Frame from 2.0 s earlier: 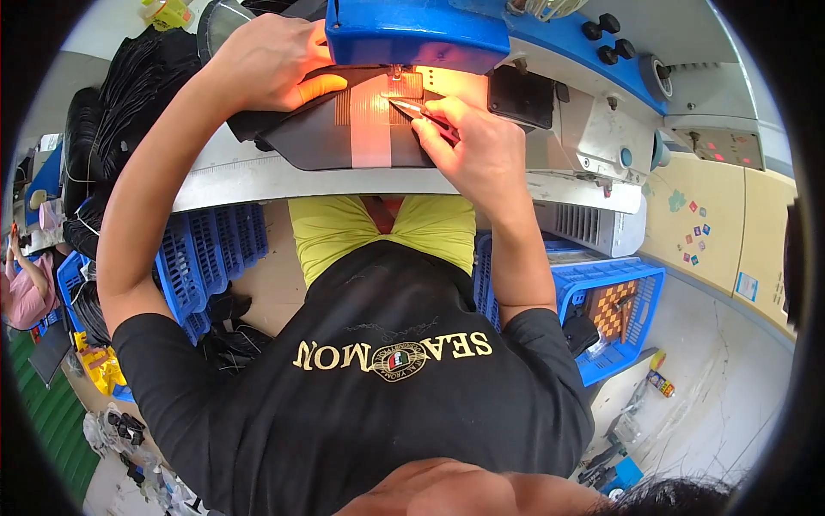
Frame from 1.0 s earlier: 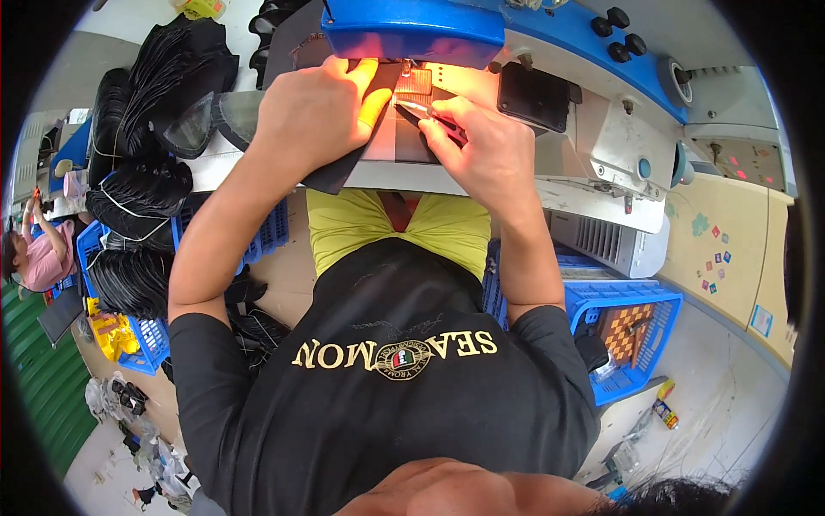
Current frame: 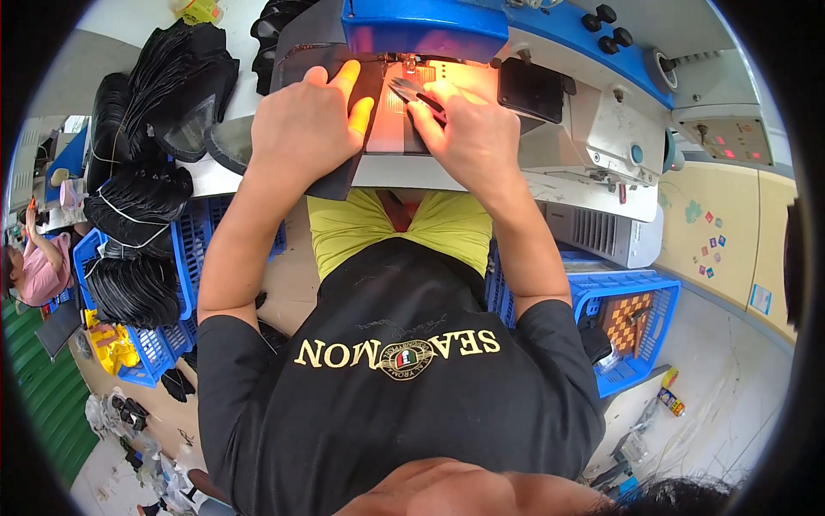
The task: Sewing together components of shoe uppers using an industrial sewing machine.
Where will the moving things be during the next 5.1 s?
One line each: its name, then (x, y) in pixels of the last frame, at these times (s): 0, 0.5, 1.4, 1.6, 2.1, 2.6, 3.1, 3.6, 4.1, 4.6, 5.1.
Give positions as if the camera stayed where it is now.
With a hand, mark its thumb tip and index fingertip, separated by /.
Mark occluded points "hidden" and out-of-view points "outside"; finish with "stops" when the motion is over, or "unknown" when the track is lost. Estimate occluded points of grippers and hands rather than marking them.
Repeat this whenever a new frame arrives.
thread snips: (423, 99) (438, 106) (456, 141) (479, 135) (504, 119) (500, 116) (493, 121) (495, 124) (489, 127) (484, 133) (483, 130)
black shoe upper with mesh toe: (297, 123) (297, 134) (329, 158) (325, 159) (196, 198) (229, 195) (160, 153) (190, 126) (187, 100) stops
left hand: (361, 104)/(349, 68) (358, 131)/(352, 95) (382, 193)/(369, 178) (378, 193)/(367, 180) (188, 204)/(200, 155) (237, 171)/(243, 140) (156, 144)/(141, 161) (173, 115)/(162, 131) (186, 72)/(134, 114) (279, 90)/(237, 70) (134, 137)/(131, 119)
right hand: (415, 109)/(431, 95) (424, 119)/(445, 108) (430, 152)/(421, 158) (449, 144)/(431, 147) (477, 124)/(463, 121) (471, 121)/(459, 123) (467, 126)/(457, 128) (467, 129)/(458, 130) (465, 127)/(452, 125) (461, 130)/(454, 128) (457, 128)/(449, 132)

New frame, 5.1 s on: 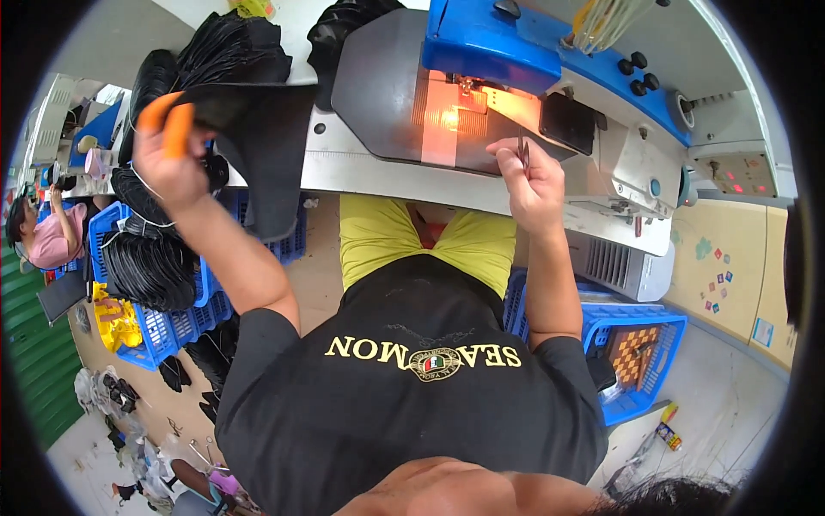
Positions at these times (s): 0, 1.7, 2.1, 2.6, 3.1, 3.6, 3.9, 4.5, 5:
thread snips: (525, 156) (478, 107) (481, 111) (503, 133) (502, 134) (501, 132) (494, 133) (485, 138) (486, 134)
black shoe upper with mesh toe: (258, 142) (386, 69) (383, 69) (385, 62) (387, 64) (365, 63) (367, 84) (379, 77) (377, 64)
left hand: (195, 106)/(194, 88) (399, 87)/(419, 72) (402, 84)/(410, 75) (394, 77)/(402, 72) (399, 82)/(423, 72) (420, 102)/(447, 85) (442, 128)/(447, 94) (407, 123)/(437, 94) (398, 104)/(438, 87)
right hand: (502, 152)/(494, 155) (473, 114)/(484, 105) (480, 120)/(492, 112) (495, 141)/(515, 132) (495, 141)/(514, 130) (494, 143)/(514, 127) (489, 144)/(507, 129) (480, 144)/(491, 136) (481, 144)/(490, 128)

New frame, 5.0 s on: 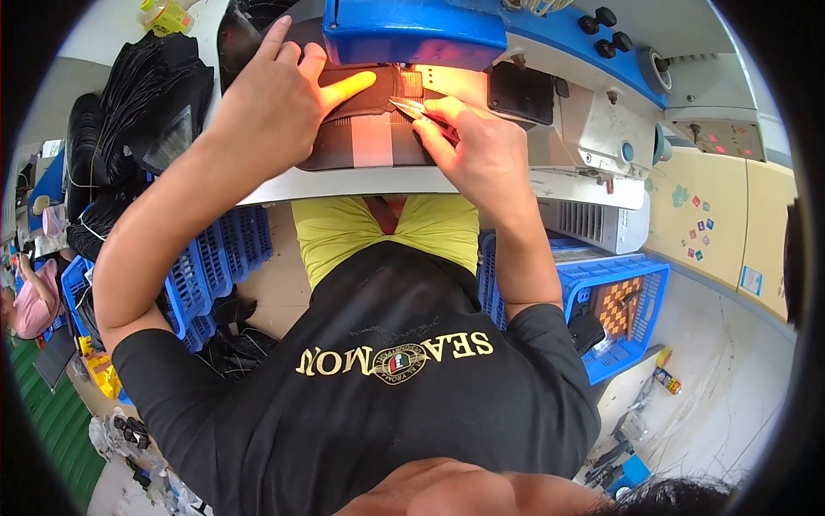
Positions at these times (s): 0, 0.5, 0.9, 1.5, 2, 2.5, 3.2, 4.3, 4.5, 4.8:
thread snips: (427, 116) (426, 115) (426, 116) (425, 116) (424, 117) (425, 118) (405, 99) (441, 164) (447, 153) (448, 153)
black shoe upper with mesh toe: (290, 62) (268, 84) (261, 84) (259, 96) (263, 113) (266, 116) (257, 131) (318, 178) (312, 178) (308, 186)
left hand: (321, 101)/(364, 72) (328, 89)/(363, 62) (325, 83)/(326, 59) (323, 87)/(331, 66) (338, 99)/(337, 74) (347, 89)/(325, 75) (319, 107)/(319, 69) (358, 206)/(352, 186) (360, 204)/(359, 164) (371, 195)/(366, 138)
right hand: (422, 128)/(431, 108) (423, 129)/(432, 107) (423, 129)/(433, 107) (420, 128)/(432, 107) (419, 127)/(431, 108) (420, 124)/(431, 107) (400, 111)/(417, 97) (415, 170)/(409, 162) (421, 163)/(414, 149) (426, 159)/(419, 148)

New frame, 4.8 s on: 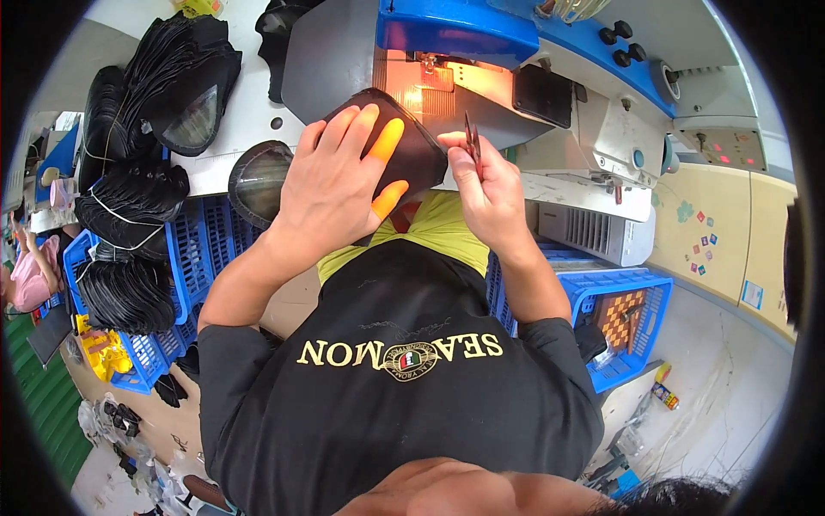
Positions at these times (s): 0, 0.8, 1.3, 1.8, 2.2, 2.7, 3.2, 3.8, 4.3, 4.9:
thread snips: (473, 147) (486, 122) (491, 121) (485, 116) (489, 116) (481, 119) (445, 115) (434, 97) (434, 79) (464, 102)
black shoe upper with mesh toe: (342, 161) (160, 121) (184, 91) (188, 98) stops
black shoe upper with mesh toe: hidden hidden hidden hidden (205, 106) (379, 121) (313, 72) (331, 56) (334, 46) (332, 42)
left hand: (395, 183)/(395, 126) (180, 103)/(127, 144) (203, 86)/(157, 101) (294, 23)/(273, 8) (144, 84)/(131, 63) (370, 149)/(381, 125) (357, 86)/(335, 68) (368, 89)/(376, 66) (362, 71)/(377, 54) (361, 58)/(375, 41)
right hand: (451, 151)/(445, 141) (466, 122)/(461, 114) (470, 122)/(462, 114) (463, 115)/(459, 110) (468, 116)/(461, 112) (458, 121)/(459, 116) (434, 133)/(452, 104) (434, 107)/(445, 94) (433, 93)/(443, 81) (458, 106)/(469, 99)

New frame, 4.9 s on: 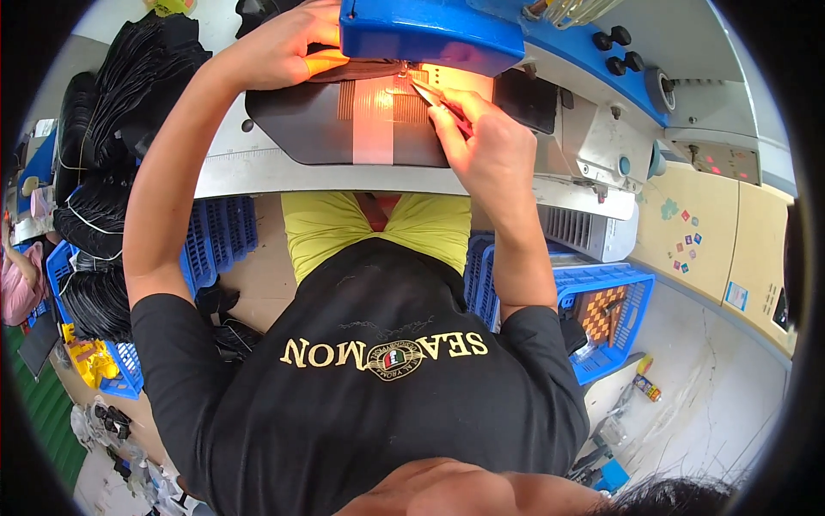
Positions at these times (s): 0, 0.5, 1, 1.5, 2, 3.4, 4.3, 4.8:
thread snips: (441, 106) (444, 105) (444, 104) (443, 104) (443, 105) (427, 116) stops
black shoe upper with mesh toe: (303, 41) (305, 37) (303, 37) (300, 36) (288, 34) (308, 61) (263, 70) (264, 75)
left hand: (333, 58)/(349, 39) (328, 62)/(341, 35) (334, 60)/(342, 41) (334, 63)/(343, 46) (349, 75)/(370, 56) (336, 101)/(370, 69) (344, 76)/(332, 49) (348, 78)/(319, 57)
right hand: (434, 110)/(447, 102) (438, 112)/(452, 97) (437, 112)/(451, 100) (436, 112)/(450, 100) (435, 112)/(451, 98) (421, 123)/(435, 115) (422, 122)/(434, 110) (424, 126)/(435, 105)

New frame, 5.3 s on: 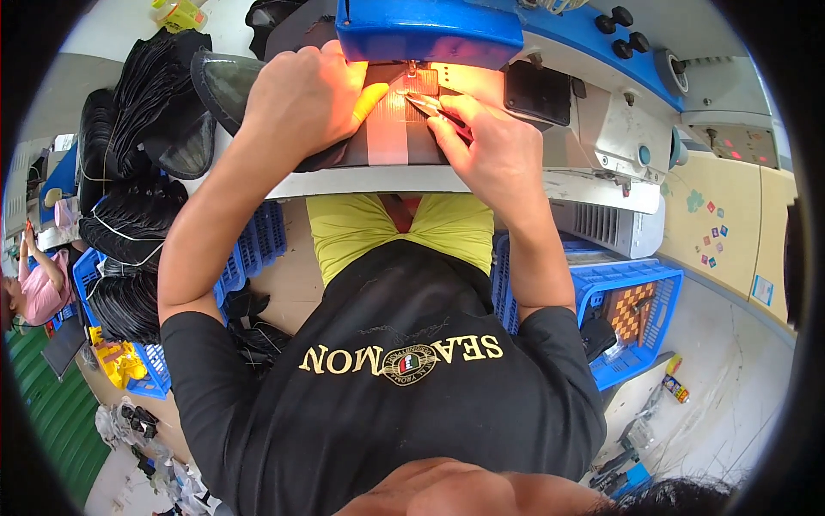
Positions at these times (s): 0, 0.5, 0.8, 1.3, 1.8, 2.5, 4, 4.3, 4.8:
thread snips: (440, 114) (439, 113) (435, 108) (406, 80) (446, 165) (452, 153) (422, 210) (421, 209) (414, 217)
black shoe upper with mesh toe: (284, 107) (283, 86) (273, 115) (283, 123) (321, 157) (349, 195) (366, 252) (366, 249) (300, 216)
left hand: (376, 90)/(338, 81) (381, 60)/(345, 49) (362, 86)/(332, 58) (363, 105)/(338, 63) (371, 183)/(352, 151) (361, 234)/(363, 226) (380, 215)/(370, 209) (374, 213)/(368, 207) (348, 248)/(356, 237)
right hand: (437, 124)/(446, 104) (438, 123)/(449, 104) (431, 119)/(442, 98) (411, 103)/(428, 92) (421, 172)/(421, 167) (427, 166)/(420, 162) (390, 225)/(395, 206) (390, 226)/(395, 205) (388, 230)/(378, 216)

